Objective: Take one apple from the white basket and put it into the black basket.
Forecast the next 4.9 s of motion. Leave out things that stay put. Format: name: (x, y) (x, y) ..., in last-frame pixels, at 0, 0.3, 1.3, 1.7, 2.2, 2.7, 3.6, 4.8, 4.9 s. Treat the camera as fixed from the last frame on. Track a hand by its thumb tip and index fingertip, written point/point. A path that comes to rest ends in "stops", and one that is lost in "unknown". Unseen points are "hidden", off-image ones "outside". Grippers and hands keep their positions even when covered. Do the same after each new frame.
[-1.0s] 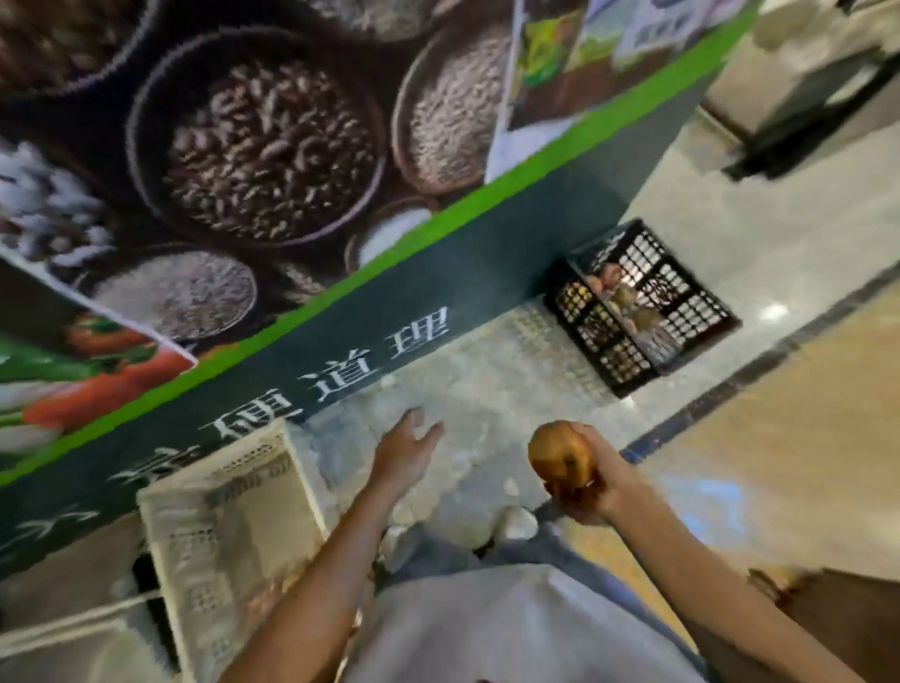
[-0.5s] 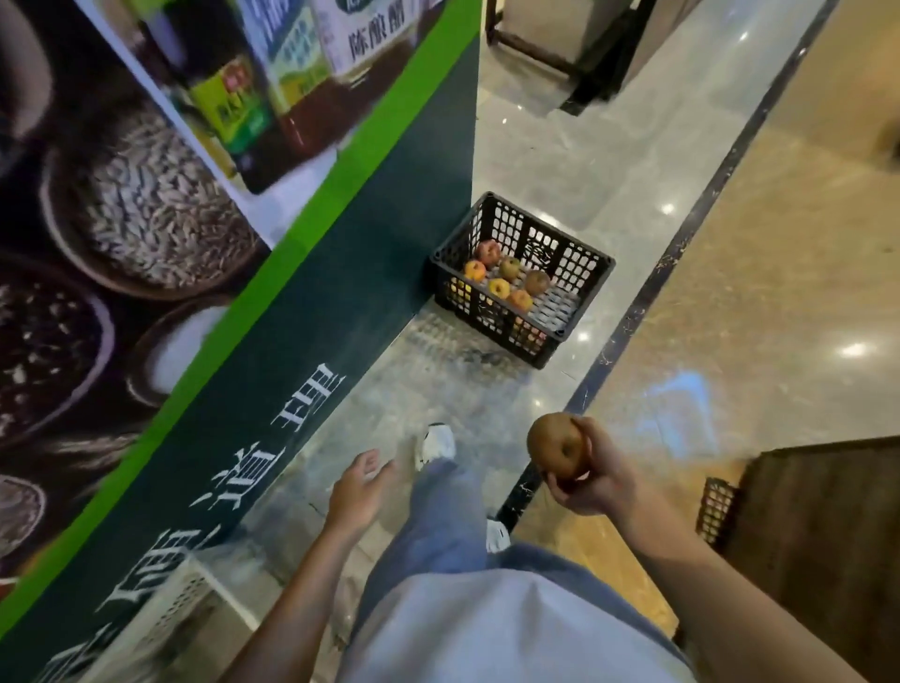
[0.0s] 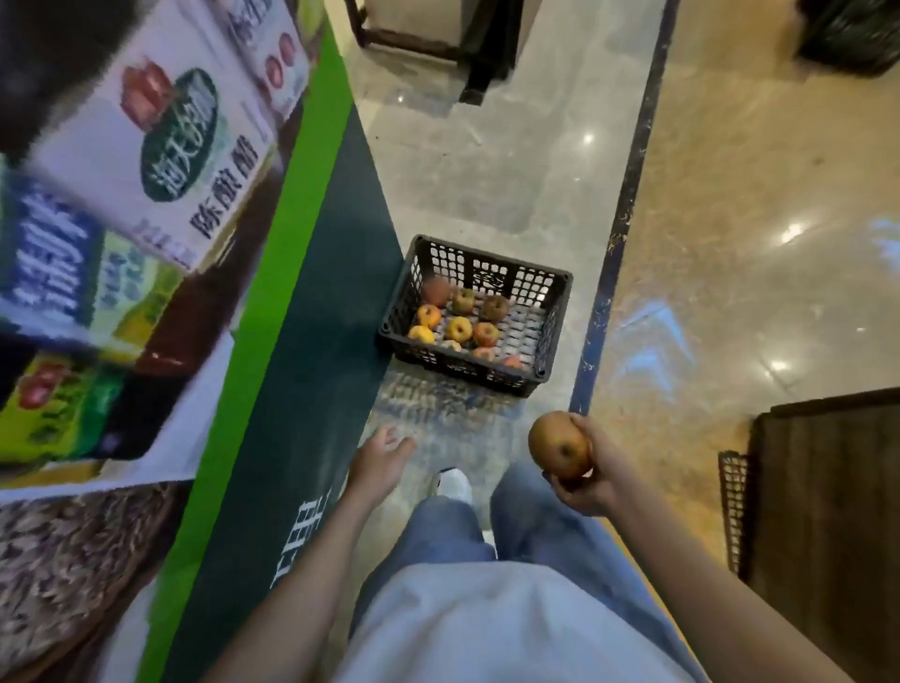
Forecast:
orange blemished apple: (560, 444) (579, 358) (516, 312) (514, 317) (512, 314) (512, 314) (516, 336) stops
left hand: (414, 438)/(398, 428) (457, 336)/(441, 330) (491, 276)/(493, 248) (491, 273)/(494, 247) (491, 271)/(494, 247) (492, 272)/(493, 248) (494, 272)/(493, 248) (482, 302)/(479, 292) (483, 292)/(480, 285)
right hand: (564, 414)/(555, 447) (583, 351)/(572, 381) (503, 327)/(526, 319) (505, 331)/(522, 320) (505, 360)/(525, 346) (495, 369)/(518, 357) (509, 349)/(525, 331) (516, 317)/(528, 319) (520, 312)/(533, 314)

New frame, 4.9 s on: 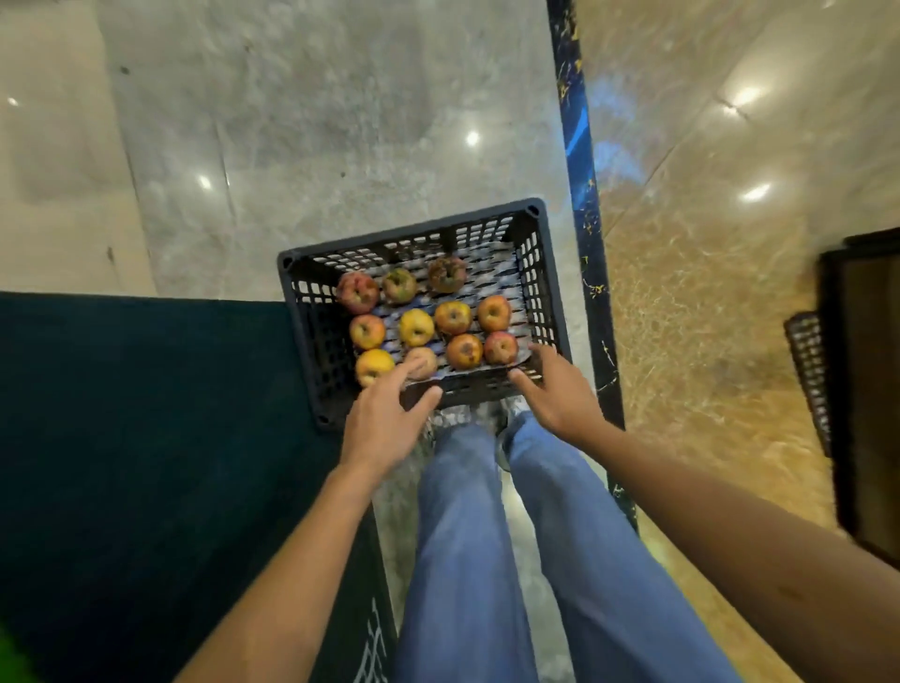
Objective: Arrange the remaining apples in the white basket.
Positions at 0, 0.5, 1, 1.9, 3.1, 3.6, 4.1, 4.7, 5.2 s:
left hand: (438, 383)/(424, 355) (512, 563)/(501, 499) outside outside outside outside outside outside outside
right hand: (510, 368)/(528, 345) (732, 674)/(729, 624) outside outside outside outside outside outside outside

